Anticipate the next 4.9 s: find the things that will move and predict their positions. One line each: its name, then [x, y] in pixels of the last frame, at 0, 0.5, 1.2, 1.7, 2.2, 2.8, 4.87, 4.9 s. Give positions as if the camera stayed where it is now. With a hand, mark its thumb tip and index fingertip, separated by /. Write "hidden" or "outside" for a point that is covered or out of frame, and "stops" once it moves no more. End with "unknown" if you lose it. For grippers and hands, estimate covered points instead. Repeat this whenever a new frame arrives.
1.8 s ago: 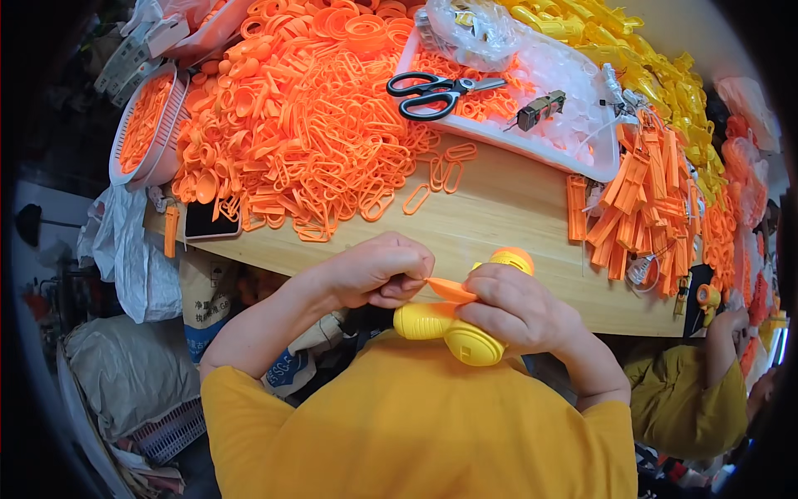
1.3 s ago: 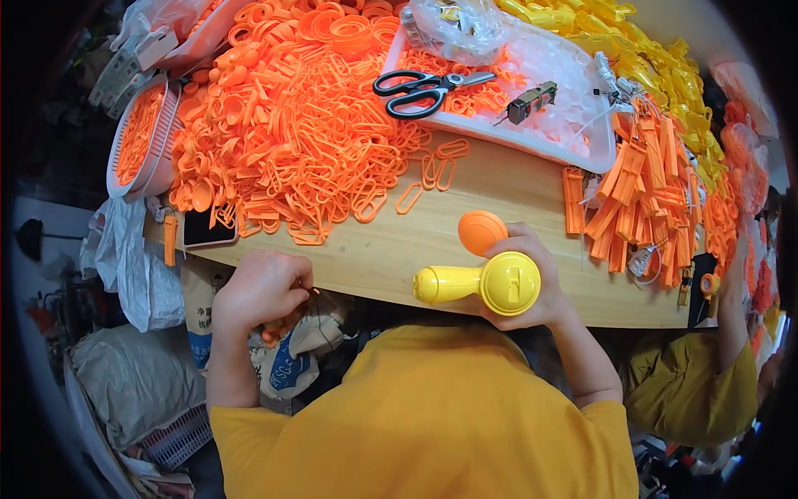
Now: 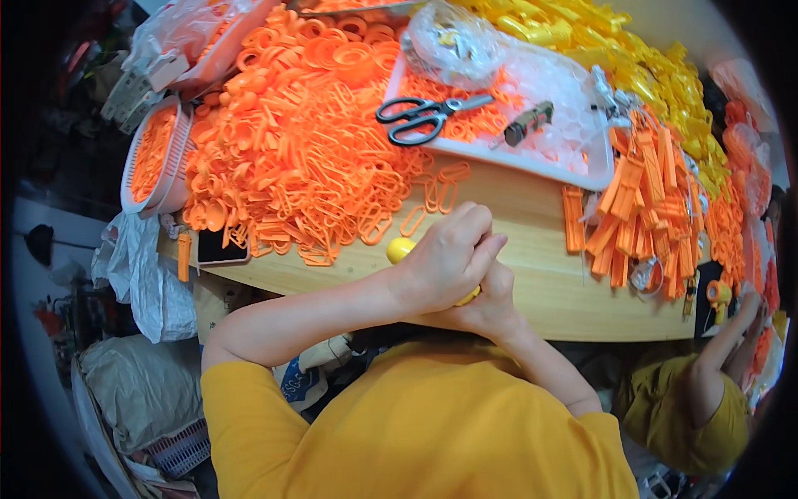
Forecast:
yellow toy bubble gun: [455, 284] [447, 303] [431, 272] [448, 249] [423, 295] [409, 291] [475, 315] [474, 309]
orange dome cap: hidden hidden [422, 268] [446, 238] [417, 305] hidden [476, 263] [476, 258]
left hand: [498, 237]/[484, 242] [484, 260]/[468, 262] [451, 187]/[465, 220] [273, 133]/[299, 143] [467, 246]/[473, 254] [482, 294]/[471, 292] [425, 243]/[428, 260] [425, 238]/[427, 254]
right hand: [427, 297]/[448, 254] [420, 298]/[438, 271] [409, 280]/[425, 241] [421, 264]/[457, 212] [409, 297]/[423, 266] [423, 312]/[432, 300] [465, 279]/[453, 262] [466, 276]/[455, 257]

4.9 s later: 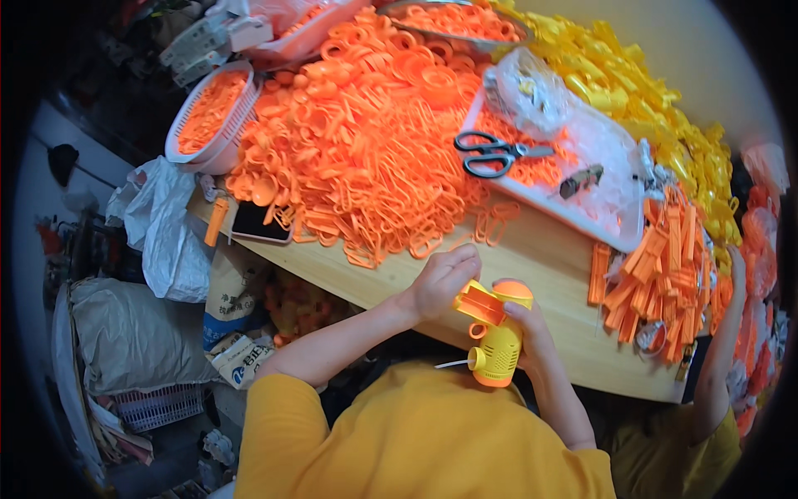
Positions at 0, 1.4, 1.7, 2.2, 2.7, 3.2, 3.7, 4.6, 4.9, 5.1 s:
yellow toy bubble gun: [500, 338] [558, 309] [581, 307] [571, 316] [506, 331] [507, 335] [508, 325] [531, 310] stops
orange dome cap: [512, 292] hidden hidden [575, 270] [551, 274] [523, 277] [493, 280] [530, 267] [531, 266] [535, 262]
small orange top trim piece: hidden [467, 227] [474, 287] [488, 290] [521, 300] [522, 312] hidden hidden hidden hidden
left hand: [474, 264]/[472, 279] [459, 241]/[464, 215] [479, 295]/[476, 273] [479, 292]/[486, 281] [523, 309]/[522, 301] [525, 312]/[531, 306] [499, 285]/[502, 283] [416, 232]/[410, 232] [417, 249]/[411, 246] [413, 250]/[407, 246]
right hand: [502, 306]/[491, 288] [590, 295]/[561, 272] [608, 294]/[582, 273] [607, 307]/[572, 290] [538, 283]/[489, 296] [531, 301]/[495, 300] [530, 308]/[501, 289] [559, 297]/[524, 289] stops

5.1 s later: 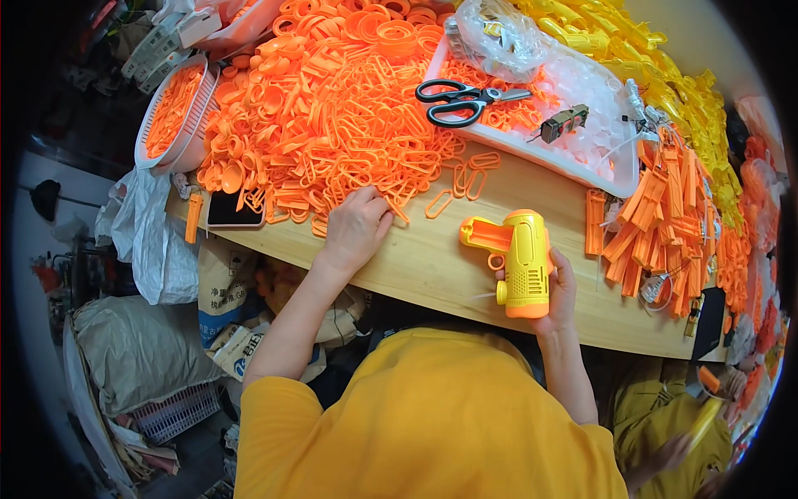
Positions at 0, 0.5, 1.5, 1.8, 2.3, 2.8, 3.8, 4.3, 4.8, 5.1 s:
yellow toy bubble gun: [525, 262] [533, 253] [535, 248] [529, 247] [534, 243] [540, 239] [488, 243] stops
orange dome cap: [522, 215] [540, 206] [558, 201] [554, 199] [564, 200] [559, 189] [453, 221] stops
small orange top trim piece: hidden hidden hidden [563, 240] [565, 246] [572, 231] [496, 228] stops
small orange ring: hidden hidden [473, 252] [489, 254] [489, 248] [505, 256] [495, 284] stops
orange oval frame: [439, 203] [439, 203] [439, 203] [439, 203] [439, 203] [439, 203] [430, 193] [426, 195] [414, 188] [453, 195]
gold Bubble label plate: hidden hidden hidden hidden hidden hidden hidden hidden [503, 71] [496, 191]
left hand: [389, 214]/[382, 212] [376, 210]/[371, 209] [458, 246]/[457, 229] [481, 253]/[492, 231] [514, 300]/[495, 237] [472, 268]/[471, 238] [418, 205]/[418, 197] [415, 209]/[414, 201] [406, 197]/[408, 188] [423, 198]/[431, 187]
right hand: [556, 247]/[517, 239] [562, 245]/[523, 229] [555, 239]/[523, 221] [545, 241]/[514, 223] [539, 239]/[535, 214] [555, 234]/[536, 213] [506, 129]/[504, 113] [497, 45]/[497, 35] [519, 74]/[514, 68] [517, 201]/[514, 189]

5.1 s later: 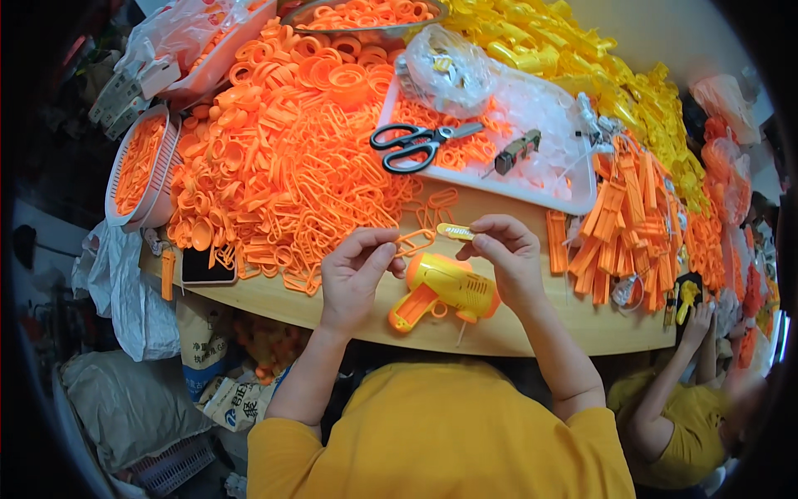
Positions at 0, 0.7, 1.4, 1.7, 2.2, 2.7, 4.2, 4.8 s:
orange oval frame: [414, 242] [457, 291] [454, 293] [454, 293] [459, 285] [461, 281] [466, 300] [464, 295]
gold Bubble label plate: [455, 232] [455, 289] [452, 291] [452, 290] [457, 283] [460, 278] [468, 288] [462, 292]
left hand: [386, 248]/[393, 235] [430, 286]/[440, 273] [430, 287]/[439, 274] [431, 288]/[438, 277] [434, 287]/[434, 268] [437, 290]/[442, 270] [437, 296]/[446, 281] [435, 290]/[444, 280]
right hand: [477, 239]/[472, 228] [476, 290]/[469, 275] [472, 292]/[463, 278] [475, 292]/[463, 277] [471, 301]/[486, 283] [476, 288]/[493, 267] [482, 288]/[484, 270] [484, 296]/[483, 278]

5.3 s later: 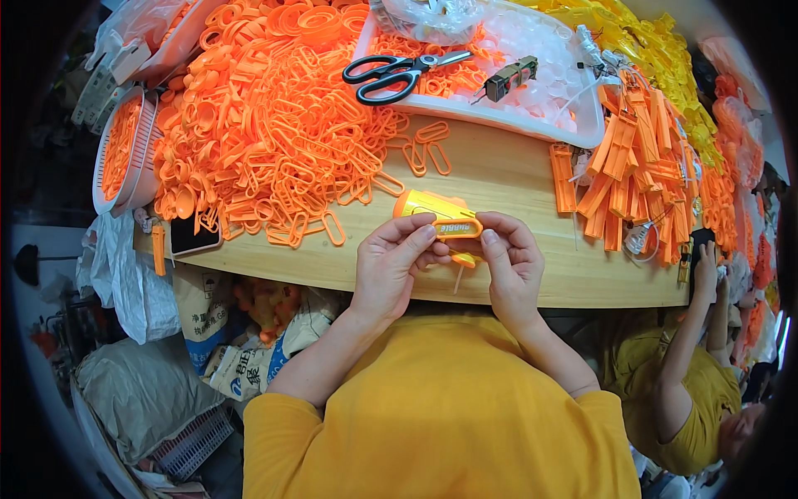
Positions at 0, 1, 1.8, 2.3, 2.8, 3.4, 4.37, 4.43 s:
yellow toy bubble gun: [446, 217] [446, 217] [444, 229] [440, 227] [431, 229] [465, 239] [438, 237] [438, 237]
orange dome cap: [401, 206] [401, 206] hidden hidden [387, 228] [412, 257] [478, 221] [478, 221]
small orange top trim piece: [456, 201] [456, 201] [436, 203] [435, 202] [432, 204] [452, 215] [427, 210] [427, 210]
small orange ring: [463, 261] hidden hidden hidden hidden [501, 263] [410, 271] [410, 271]
orange oval frame: [456, 228] [450, 231] [426, 231] [425, 232] [423, 235] [436, 247] hidden hidden
gold Bubble label plate: [456, 228] [450, 231] [427, 231] [425, 232] [423, 235] [436, 247] hidden hidden
left hand: [424, 228]/[433, 218] [433, 231]/[448, 219] [416, 244]/[423, 226] [411, 238]/[411, 210] [410, 234]/[406, 207] [422, 249]/[428, 223] [392, 190]/[395, 180] [391, 187]/[394, 176]
right hand: [486, 236]/[478, 216] [465, 257]/[486, 245] [448, 248]/[453, 214] [441, 229]/[452, 215] [440, 232]/[453, 219] [489, 265]/[493, 187] [437, 112]/[439, 90] [445, 56]/[447, 39]

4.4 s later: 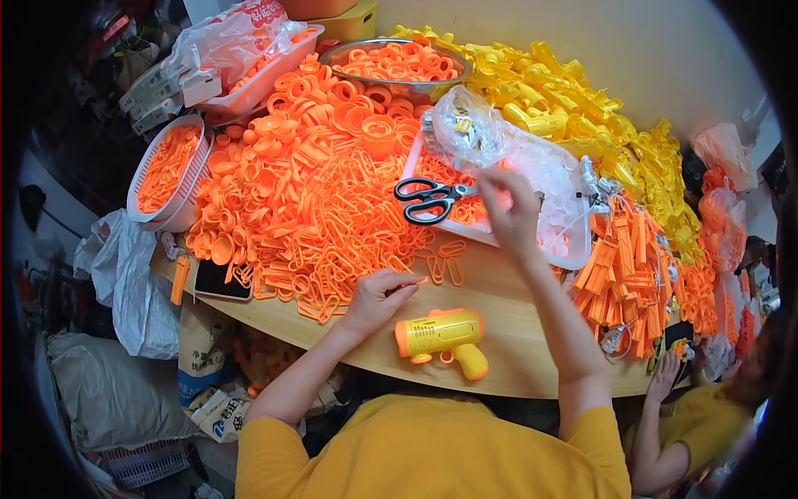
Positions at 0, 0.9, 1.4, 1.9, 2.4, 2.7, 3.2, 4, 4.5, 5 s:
yellow toy bubble gun: [440, 333] [440, 333] [440, 333] [440, 333] [440, 333] [440, 333] [440, 333] [440, 333] [440, 333] [456, 332]
orange oval frame: [415, 281] [412, 271] [360, 186] [412, 277] [447, 311] [444, 316] [457, 320] [461, 325] stops
gold Bubble label plate: hidden hidden [490, 118] [478, 276] [472, 313] [470, 317] [461, 321] [462, 325] stops
left hand: [413, 289]/[417, 279] [411, 281]/[415, 273] [373, 195]/[372, 189] [412, 290]/[404, 272] [437, 310]/[448, 297] [429, 313]/[436, 301] [435, 319]/[443, 307] [439, 324]/[446, 312] [450, 337]/[461, 320] [453, 337]/[460, 325]
right hand: [477, 190]/[481, 177] [470, 127]/[476, 121] [501, 119]/[504, 117] [497, 274]/[496, 271] [487, 315]/[488, 310] [485, 319]/[487, 312] [481, 326]/[479, 314] [485, 323]/[483, 312] [479, 324]/[481, 315] [476, 325]/[471, 309]

